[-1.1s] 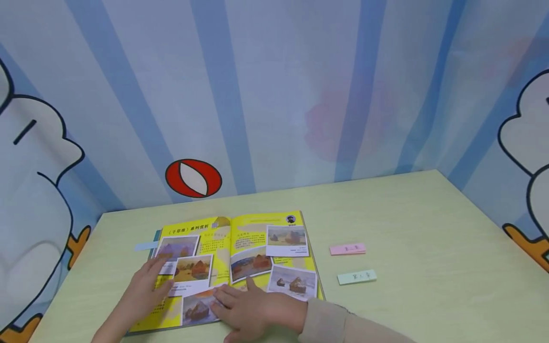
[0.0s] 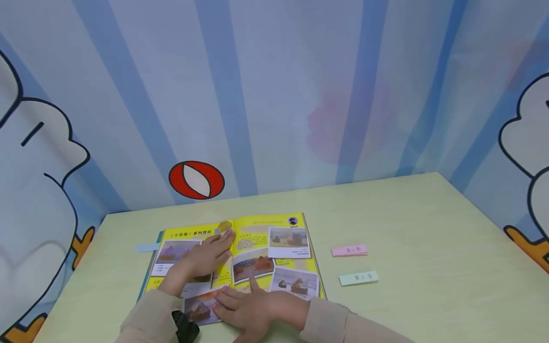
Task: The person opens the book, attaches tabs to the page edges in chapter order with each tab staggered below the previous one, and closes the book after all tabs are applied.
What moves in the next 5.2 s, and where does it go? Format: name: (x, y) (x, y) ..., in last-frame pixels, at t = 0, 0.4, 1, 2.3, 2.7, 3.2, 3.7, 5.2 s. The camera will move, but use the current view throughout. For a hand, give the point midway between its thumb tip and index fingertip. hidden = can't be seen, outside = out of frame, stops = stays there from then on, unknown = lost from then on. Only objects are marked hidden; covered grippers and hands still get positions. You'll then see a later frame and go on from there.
left hand: (237, 236) (238, 237) (251, 234) (298, 240) (312, 243) (326, 247) (334, 245) (328, 247)
right hand: (225, 314) (224, 310) (243, 281) (324, 242) (338, 241) (347, 242) (345, 244) (334, 246)

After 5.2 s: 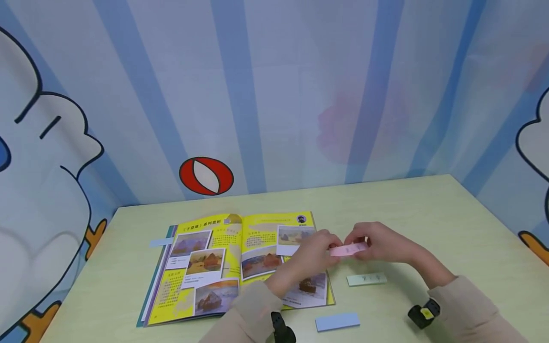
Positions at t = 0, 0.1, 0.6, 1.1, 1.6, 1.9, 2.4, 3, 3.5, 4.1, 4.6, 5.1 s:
pink sticky tab pad: (348, 250) (347, 250) (339, 255) (334, 267) (329, 267) (328, 265) (325, 265) (324, 264) (324, 265) (327, 267) (335, 276) (340, 301)
pink labeled chapter tab: hidden hidden hidden hidden hidden hidden (329, 262) (328, 261) (327, 260) (330, 259) (340, 251) (339, 253)
left hand: (336, 247) (335, 247) (327, 252) (322, 262) (319, 262) (318, 261) (316, 259) (315, 258) (315, 258) (314, 262) (324, 272) (329, 294)
right hand: (342, 246) (341, 246) (333, 251) (330, 263) (333, 257) (335, 254) (332, 258) (332, 261) (332, 260) (340, 250) (349, 243) (349, 243)

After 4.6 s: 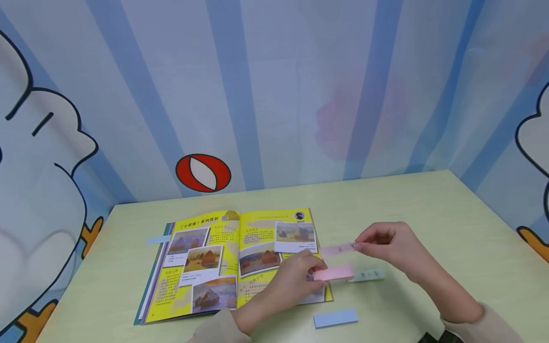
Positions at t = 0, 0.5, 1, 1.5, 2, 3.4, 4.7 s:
pink sticky tab pad: (333, 273) (338, 298) (339, 305) stops
pink labeled chapter tab: (338, 249) (337, 250) (335, 252) (331, 252) (326, 242) stops
left hand: (322, 269) (327, 291) (329, 299) (324, 291) (307, 256) (313, 247) unknown
right hand: (347, 240) (347, 241) (346, 242) (341, 240) (333, 231) (329, 226) (329, 227)

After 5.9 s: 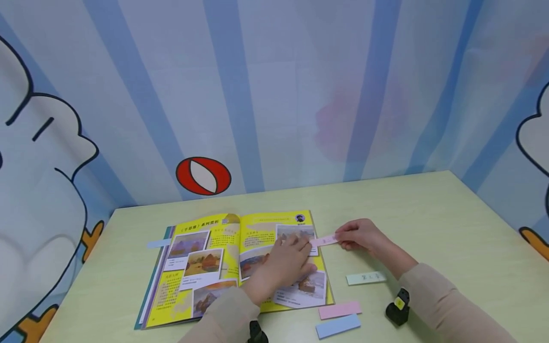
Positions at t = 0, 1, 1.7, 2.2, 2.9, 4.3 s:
left hand: (311, 248) (311, 250) (293, 265) (287, 281) (281, 289) (278, 290)
right hand: (329, 229) (330, 229) (334, 230) (326, 241) (322, 249) (321, 248)

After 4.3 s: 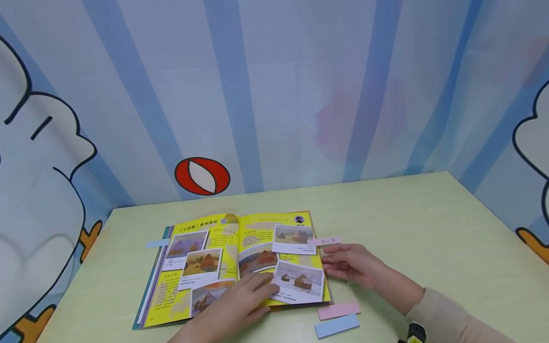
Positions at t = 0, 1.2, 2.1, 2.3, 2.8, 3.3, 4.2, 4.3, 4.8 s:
pink labeled chapter tab: (324, 241) (324, 228) (318, 220) (313, 217) (290, 213) (266, 209) (208, 209) (199, 211) (168, 227)
left hand: (276, 290) (277, 287) (301, 261) (304, 249) (295, 235) (279, 234) (224, 235) (216, 236) (186, 245)
right hand: (320, 248) (314, 246) (309, 238) (306, 235) (292, 234) (279, 237) (257, 254) (255, 258) (240, 270)

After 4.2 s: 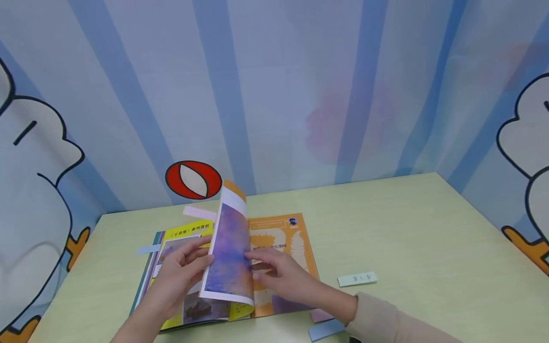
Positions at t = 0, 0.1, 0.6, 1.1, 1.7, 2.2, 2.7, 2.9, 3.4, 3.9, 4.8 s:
pink labeled chapter tab: (200, 213) (191, 216) (159, 232) (143, 249) (141, 266) stops
left hand: (216, 239) (208, 240) (177, 250) (157, 265) (153, 279) (153, 285) unknown
right hand: (250, 258) (248, 261) (233, 274) (225, 284) (223, 292) (222, 302) (221, 308) (222, 309) (225, 310) (225, 312) (226, 301)

